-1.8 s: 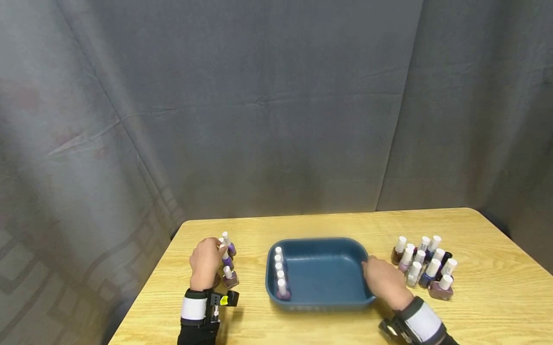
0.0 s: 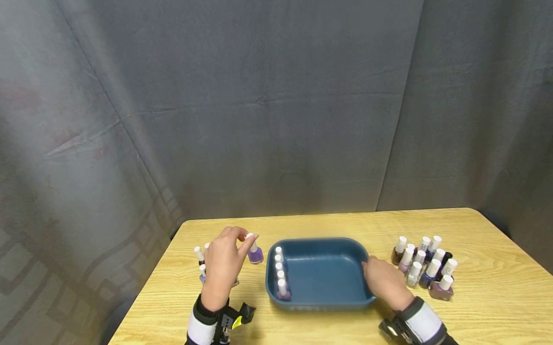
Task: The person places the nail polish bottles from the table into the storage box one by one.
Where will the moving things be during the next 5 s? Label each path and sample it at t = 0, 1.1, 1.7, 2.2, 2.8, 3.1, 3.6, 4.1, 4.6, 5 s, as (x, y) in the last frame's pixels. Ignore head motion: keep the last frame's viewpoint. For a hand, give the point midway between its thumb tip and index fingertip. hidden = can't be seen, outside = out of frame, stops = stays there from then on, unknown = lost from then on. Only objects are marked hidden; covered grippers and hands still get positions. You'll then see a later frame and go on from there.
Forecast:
purple nail polish bottle: (254, 251) (292, 278) (297, 290) stops
left hand: (253, 240) (296, 267) (301, 284) (301, 292) (302, 289) (305, 288) (303, 281) (253, 247) (197, 245) (200, 251)

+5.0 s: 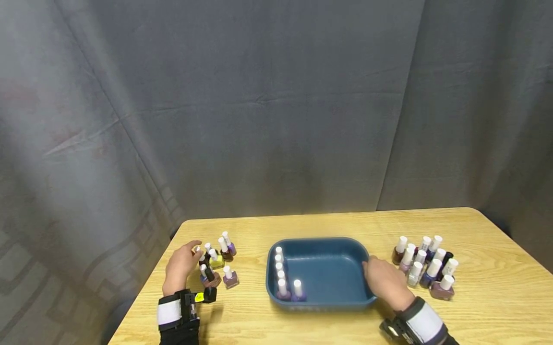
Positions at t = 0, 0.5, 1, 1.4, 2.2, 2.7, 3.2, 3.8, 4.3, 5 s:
dark red nail polish bottle: (201, 257) (199, 256) (195, 244) (251, 244) (295, 268) (297, 275) (296, 281) stops
left hand: (200, 250) (196, 254) (190, 238) (247, 236) (300, 263) (301, 274) (300, 280) (297, 281) (298, 284) (303, 281)

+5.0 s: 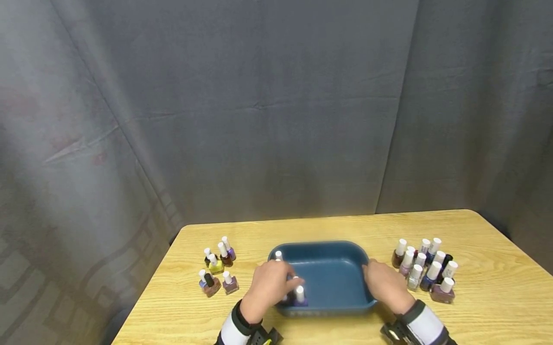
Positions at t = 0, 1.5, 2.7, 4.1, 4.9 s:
mauve nail polish bottle with white cap: (229, 283) (229, 283) (247, 256) (292, 280) (292, 281)
left hand: (304, 285) (227, 272) (247, 251) (300, 277) (296, 279)

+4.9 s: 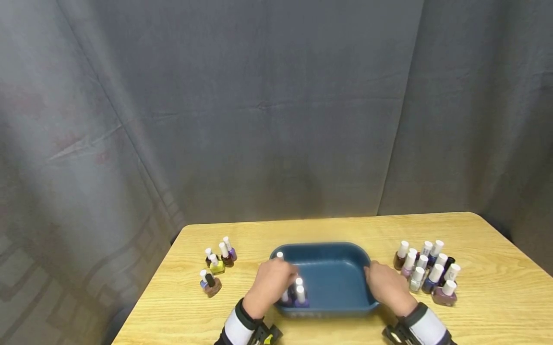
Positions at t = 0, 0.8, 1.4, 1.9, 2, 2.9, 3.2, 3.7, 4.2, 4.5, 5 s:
left hand: (297, 280) (295, 282) (294, 282) (297, 281) (298, 281) (225, 271) (207, 278) (210, 283) stops

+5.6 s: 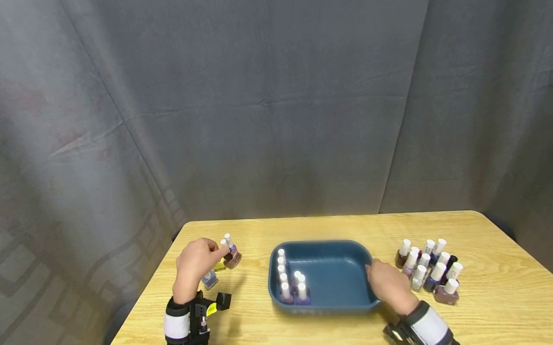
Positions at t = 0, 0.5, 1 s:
brown nail polish bottle with black cap: (231, 259) (251, 259) (287, 250)
left hand: (220, 257) (240, 257) (282, 246)

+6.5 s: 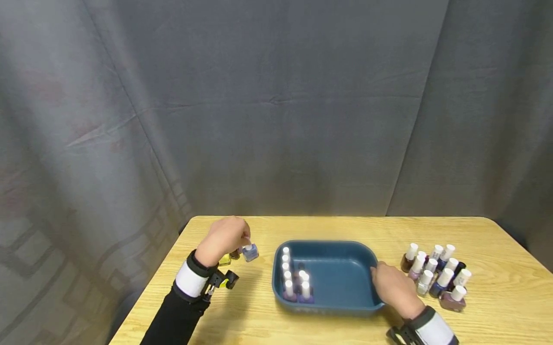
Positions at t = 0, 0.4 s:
light blue nail polish bottle: (249, 250) (279, 237)
left hand: (248, 246) (276, 232)

